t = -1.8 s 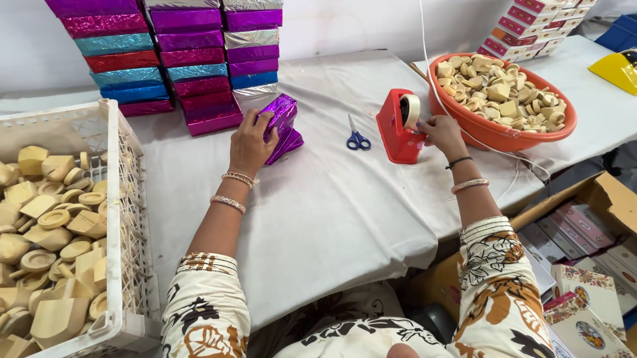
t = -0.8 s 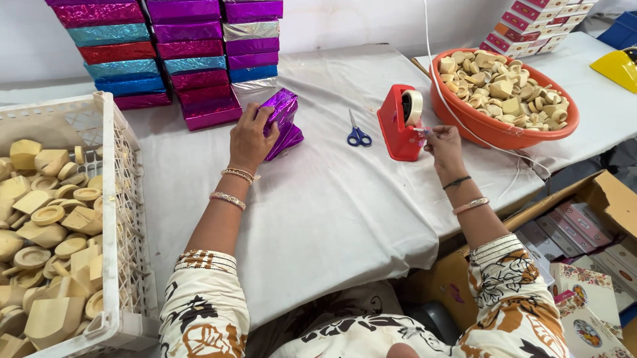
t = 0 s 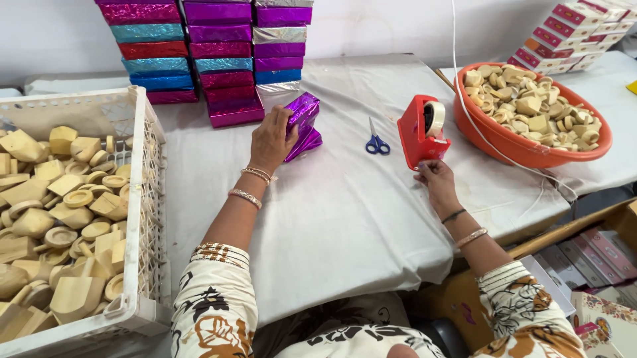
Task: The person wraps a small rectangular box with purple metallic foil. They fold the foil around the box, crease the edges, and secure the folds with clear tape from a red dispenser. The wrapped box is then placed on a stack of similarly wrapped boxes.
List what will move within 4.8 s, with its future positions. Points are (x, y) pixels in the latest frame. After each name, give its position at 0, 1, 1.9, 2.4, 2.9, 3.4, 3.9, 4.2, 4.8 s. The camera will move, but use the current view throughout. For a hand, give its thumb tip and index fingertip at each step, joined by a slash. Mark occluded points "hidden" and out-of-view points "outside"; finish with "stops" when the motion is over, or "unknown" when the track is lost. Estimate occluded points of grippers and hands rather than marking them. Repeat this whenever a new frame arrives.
purple foil-wrapped box: (303, 124) (301, 133) (291, 122) (294, 98) (311, 98) (315, 107) (310, 116) (311, 119) (306, 127)
strip of clear tape: (428, 162) (294, 110) hidden hidden hidden hidden hidden hidden hidden
left hand: (295, 125)/(288, 113) (299, 127)/(288, 114) (270, 110)/(262, 98) (267, 116)/(253, 108) (289, 124)/(267, 103) (288, 131)/(287, 125) (302, 145)/(290, 122) (298, 140)/(291, 127) (290, 125)/(284, 121)
right hand: (423, 161)/(423, 162) (297, 107)/(301, 107) (323, 92)/(324, 99) (304, 114)/(327, 101) (324, 106)/(354, 72) (329, 109)/(338, 80) (328, 116)/(329, 87) (326, 119)/(327, 91) (323, 124)/(331, 75)

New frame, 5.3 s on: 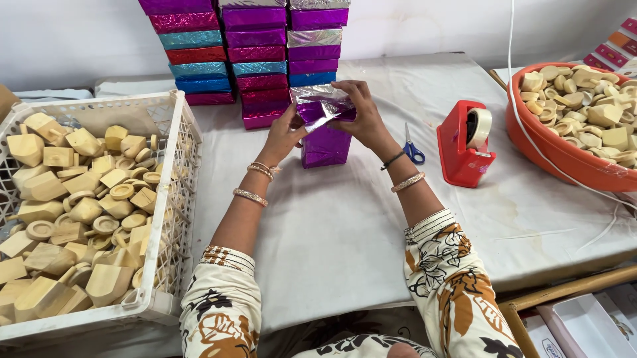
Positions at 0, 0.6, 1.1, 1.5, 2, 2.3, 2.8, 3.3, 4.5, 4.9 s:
left hand: (314, 123)/(307, 98) (309, 119)/(307, 114) (312, 117)/(308, 114) (312, 119)/(309, 113) (311, 118)/(307, 111) (309, 118)/(305, 110) (309, 116)/(304, 108) (318, 119)/(309, 114) stops
right hand: (329, 127)/(331, 83) (320, 121)/(329, 87) (346, 92)/(349, 84) (331, 113)/(338, 104) (335, 123)/(341, 111) (335, 107)/(346, 102) (327, 119)/(341, 86) (328, 114)/(335, 97) (338, 106)/(354, 97) (335, 111)/(347, 103)

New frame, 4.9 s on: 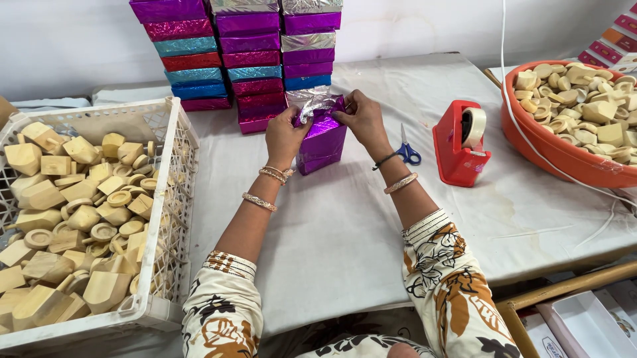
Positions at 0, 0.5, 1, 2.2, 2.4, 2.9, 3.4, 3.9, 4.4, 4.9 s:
left hand: (312, 118)/(304, 118) (312, 117)/(303, 118) (310, 117)/(302, 116) (311, 114)/(301, 114) (304, 104)/(295, 100) (307, 123)/(288, 116) (302, 125)/(298, 117) (306, 124)/(307, 122) (304, 130)/(313, 125) (310, 138)/(321, 127)
right hand: (333, 114)/(345, 105) (337, 113)/(343, 106) (329, 116)/(331, 113) (320, 132)/(317, 121) (319, 132)/(314, 120) (317, 130)/(310, 119) (321, 130)/(311, 123) (329, 119)/(319, 111) (332, 114)/(326, 100) (332, 121)/(315, 116)

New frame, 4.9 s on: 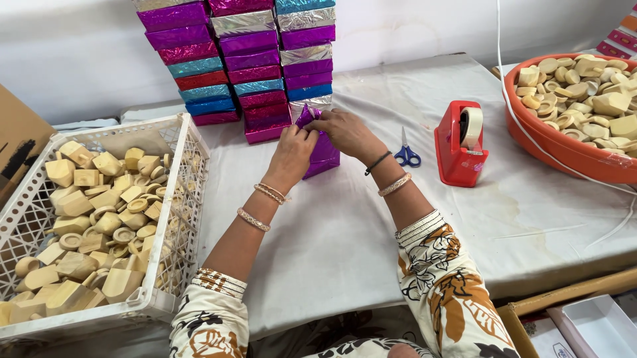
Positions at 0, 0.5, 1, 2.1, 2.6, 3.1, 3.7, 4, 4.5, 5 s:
left hand: (304, 146)/(314, 135) (295, 149)/(299, 138) (297, 150)/(296, 140) (297, 122)/(294, 112) (301, 138)/(298, 128) (303, 133)/(299, 123) (302, 134)/(303, 130) (299, 139)/(308, 133) (288, 136)/(298, 134) (291, 142)/(297, 140)

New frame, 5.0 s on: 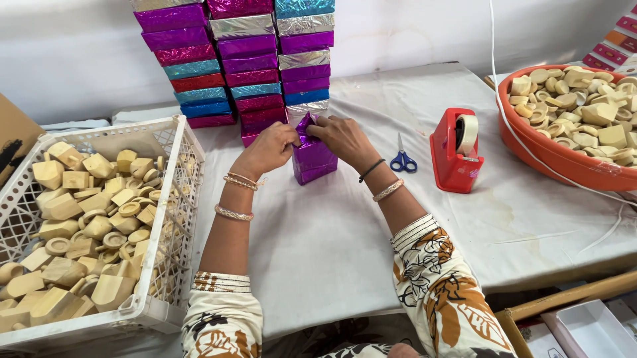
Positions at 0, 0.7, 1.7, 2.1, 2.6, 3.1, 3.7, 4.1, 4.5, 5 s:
left hand: (290, 147)/(296, 145) (309, 155)/(313, 138) (309, 155)/(310, 138) (312, 157)/(317, 128) (315, 161)/(315, 132) (315, 164)/(314, 134) (310, 159)/(314, 131) (314, 158)/(313, 129) (302, 132)/(297, 107) (301, 130)/(298, 115)
right hand: (317, 136)/(310, 131) (330, 124)/(330, 110) (318, 130)/(322, 117) (332, 122)/(328, 109) (315, 120)/(304, 105) (312, 99)/(306, 100) (310, 117)/(308, 114) (313, 119)/(310, 111) (316, 122)/(311, 107) (321, 119)/(325, 110)

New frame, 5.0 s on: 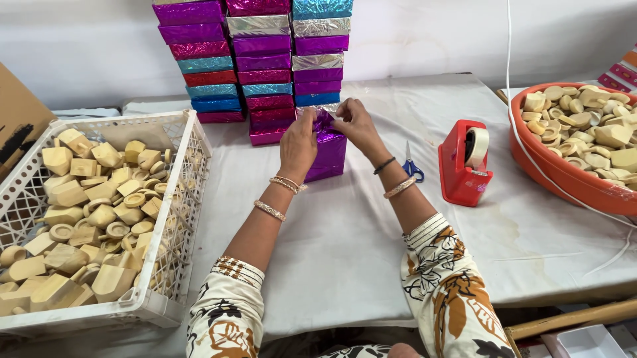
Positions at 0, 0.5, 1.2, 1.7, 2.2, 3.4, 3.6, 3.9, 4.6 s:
left hand: (315, 132)/(313, 116) (315, 133)/(319, 131) (321, 132)/(326, 130) (314, 135)/(322, 112) (312, 140)/(320, 131) (317, 146)/(321, 139) (317, 146)/(321, 139) (318, 147)/(321, 139) (307, 123)/(298, 100)
right hand: (335, 122)/(340, 114) (333, 128)/(335, 125) (334, 127)/(334, 113) (330, 134)/(330, 116) (339, 132)/(330, 119) (321, 117)/(317, 110) (320, 114)/(320, 110) (334, 102)/(336, 96) (322, 122)/(323, 109)

